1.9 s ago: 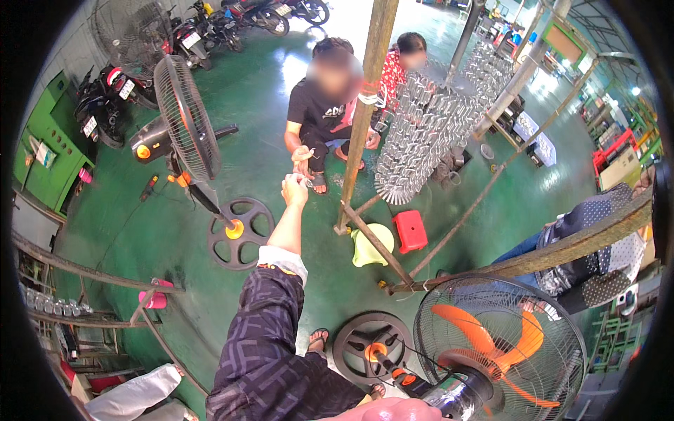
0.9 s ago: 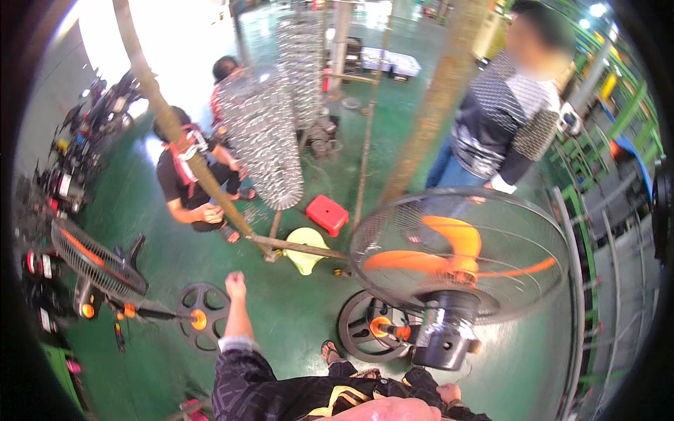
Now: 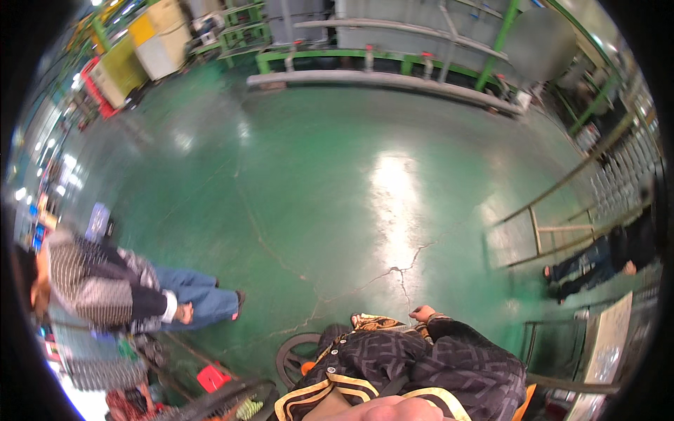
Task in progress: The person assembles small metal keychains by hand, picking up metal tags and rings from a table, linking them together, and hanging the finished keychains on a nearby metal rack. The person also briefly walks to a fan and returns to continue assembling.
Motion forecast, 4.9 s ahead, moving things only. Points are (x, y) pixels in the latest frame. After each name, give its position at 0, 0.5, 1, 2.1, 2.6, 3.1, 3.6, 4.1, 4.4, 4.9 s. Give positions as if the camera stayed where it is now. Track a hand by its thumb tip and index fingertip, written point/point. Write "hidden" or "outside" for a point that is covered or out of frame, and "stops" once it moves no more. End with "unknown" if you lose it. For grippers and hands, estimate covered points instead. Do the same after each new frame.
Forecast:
left hand: (311, 351)/(315, 353) (303, 250)/(305, 252) (406, 166)/(403, 169) (517, 119)/(516, 119) (527, 127)/(526, 128) (584, 148)/(583, 149) (584, 169)/(583, 168) (621, 218)/(620, 218) (617, 238)/(616, 238) (623, 284)/(622, 285)
right hand: (407, 316)/(412, 314) (421, 278)/(424, 282) (446, 248)/(446, 253) (529, 178)/(527, 182) (563, 172)/(561, 177) (575, 185)/(573, 189) (601, 199)/(599, 204) (598, 222)/(596, 222) (605, 241)/(603, 243) (622, 276)/(620, 278)

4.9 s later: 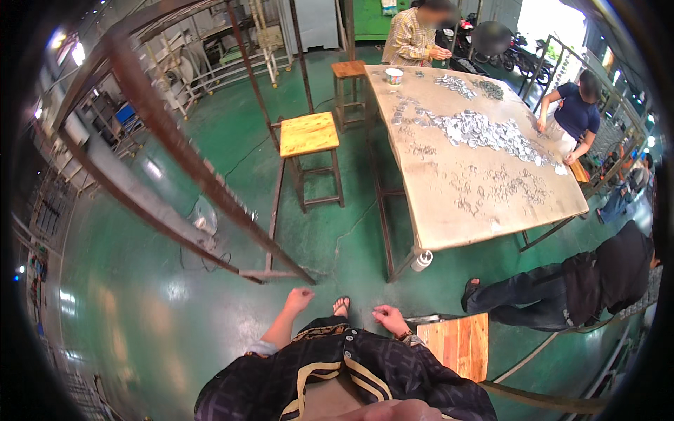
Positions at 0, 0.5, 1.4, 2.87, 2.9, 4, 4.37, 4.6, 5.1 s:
chain of linked metal tags: hidden hidden (396, 128) (409, 72) (410, 72) (373, 116) (370, 125) (370, 131) (375, 133)
left hand: (313, 295)/(310, 293) (369, 158)/(369, 157) (406, 118)/(407, 117) (412, 74)/(413, 73) (413, 74)/(413, 72) (364, 107)/(367, 106) (363, 117)/(366, 116) (389, 121)/(391, 124) (390, 118)/(390, 119)
right hand: (373, 314)/(374, 310) (389, 189)/(394, 186) (394, 136)/(401, 132) (397, 140)/(399, 137) (398, 140)/(400, 137) (371, 107)/(373, 109) (369, 115)/(369, 117) (369, 124)/(369, 126) (374, 129)/(375, 130)

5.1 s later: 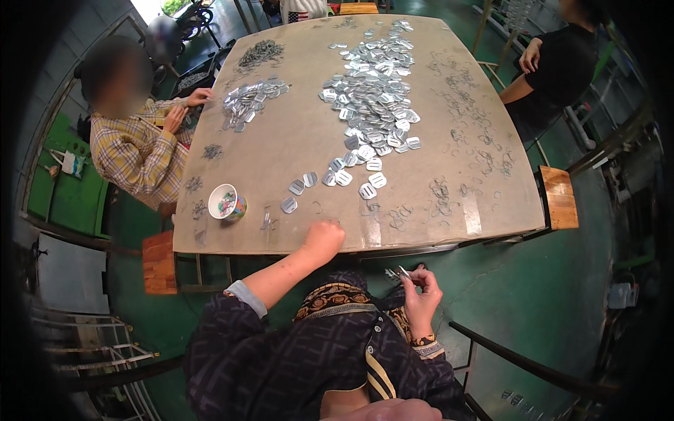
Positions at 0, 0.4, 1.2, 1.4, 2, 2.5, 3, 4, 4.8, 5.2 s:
chain of linked metal tags: (398, 274) (383, 270) (387, 283) (383, 284) (390, 280) (394, 279) (408, 275) (438, 279) (420, 274) (404, 273)
slotted silver metal tag: (368, 192) (368, 192) (368, 192) (368, 192) (386, 220) (404, 266) (427, 275) (447, 273) (425, 269) (408, 269)
left hand: (333, 237)/(333, 236) (367, 262)/(363, 260) (381, 284)/(377, 283) (381, 287)/(378, 284) (386, 282)/(387, 278) (395, 281)/(391, 276) (416, 225)/(419, 216) (473, 167)/(472, 168) (414, 273)/(412, 266) (399, 274)/(395, 268)
right hand: (405, 277)/(411, 276) (387, 273)/(393, 269) (394, 217)/(400, 209) (382, 189)/(392, 183) (391, 221)/(392, 224) (406, 268)/(408, 267) (424, 278)/(427, 277) (442, 283)/(446, 280) (423, 275)/(426, 271) (408, 275)/(412, 270)

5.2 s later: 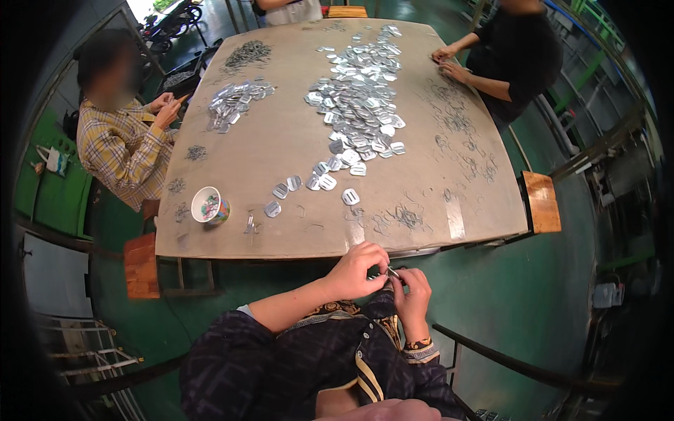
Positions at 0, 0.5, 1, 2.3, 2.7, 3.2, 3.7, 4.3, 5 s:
chain of linked metal tags: (388, 277) (383, 282) (364, 288) (376, 274) (373, 284) (375, 281) (368, 280) (362, 276) (364, 275)
slotted silver metal tag: (351, 197) (351, 197) (354, 194) (384, 275) (384, 280) (385, 282) (378, 271) (365, 272) (364, 269)
left hand: (383, 277)/(379, 272) (377, 286)/(378, 280) (370, 290)/(369, 286) (310, 230)/(309, 233) (300, 218)/(299, 218) (349, 218)/(348, 216) (361, 246)/(358, 241) (364, 277)/(361, 273) (359, 280)/(356, 273)
right hand: (392, 279)/(396, 274) (391, 241)/(393, 237) (352, 199)/(359, 192) (390, 280)/(390, 271) (389, 287)/(389, 276) (388, 290)/(388, 280) (377, 279)/(378, 275) (369, 277)/(369, 270) (373, 274)/(371, 268)

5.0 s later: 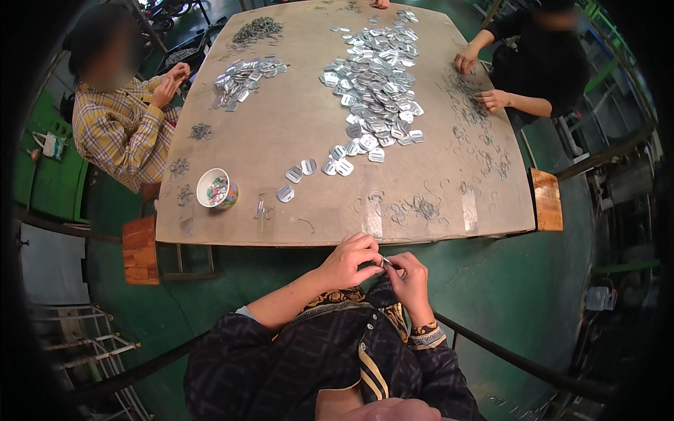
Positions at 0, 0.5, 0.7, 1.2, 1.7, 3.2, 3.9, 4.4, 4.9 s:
chain of linked metal tags: (381, 266) (388, 269) (389, 268) (390, 265) (391, 263) (396, 267) (403, 266) (402, 277) (413, 270)
slotted silver metal tag: (376, 155) (376, 155) (376, 155) (376, 157) (389, 229) (414, 260) (415, 264) (419, 269) (429, 271)
left hand: (376, 272)/(375, 264) (382, 270)/(385, 263) (381, 279)/(384, 272) (379, 276)/(382, 270) (386, 267)/(385, 263) (395, 208)/(393, 207) (407, 203)/(408, 202) (420, 209)/(423, 206) (396, 193)/(394, 190)
right hand: (389, 265)/(388, 259) (392, 272)/(392, 263) (399, 210)/(402, 203) (372, 162)/(381, 154) (393, 236)/(397, 223) (410, 268)/(416, 260) (410, 269)/(415, 260) (413, 271)/(418, 262) (420, 271)/(426, 263)

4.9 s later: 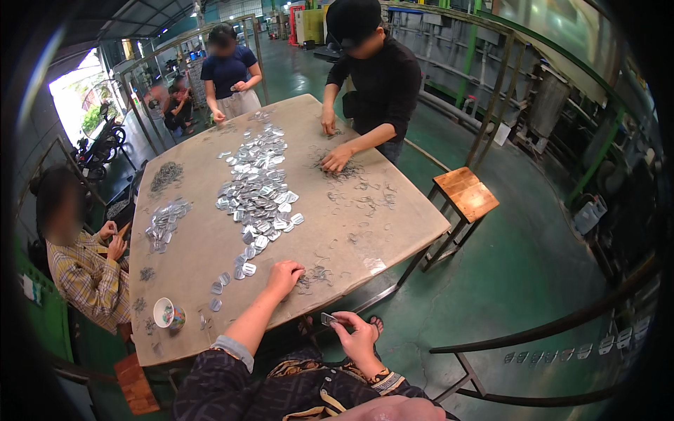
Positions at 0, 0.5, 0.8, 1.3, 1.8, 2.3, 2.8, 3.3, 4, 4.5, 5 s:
chain of linked metal tags: (327, 324) (325, 336) (314, 335) (305, 331) (303, 334) hidden hidden hidden hidden (321, 327) (323, 329)
slotted silver metal tag: (329, 319) (328, 320) (321, 321) (309, 321) (313, 322) hidden hidden hidden hidden hidden hidden
slotted silver metal tag: hidden hidden hidden hidden hidden hidden (290, 250) (308, 261) (316, 291) (318, 315) (332, 318)
handful of silver metal tags: hidden hidden hidden hidden hidden (292, 217) (280, 237) (283, 249) stops
left hand: (302, 272)/(300, 270) (296, 277)/(293, 273) (287, 275)/(286, 278) (298, 319)/(297, 320) (304, 325)/(305, 323) (312, 333)/(311, 332) (319, 336)/(314, 335) (320, 345)/(318, 341) (316, 335)/(314, 333) (320, 330)/(314, 328) (312, 280)/(313, 279)
right hand: (335, 323)/(336, 315) (334, 327)/(335, 318) (325, 327)/(326, 318) (311, 327)/(312, 314) (312, 329)/(314, 315) (294, 228)/(297, 205) (295, 252)/(286, 237) (321, 261)/(320, 248) (314, 298)/(312, 292) (323, 322)/(316, 306) (337, 324)/(337, 313)

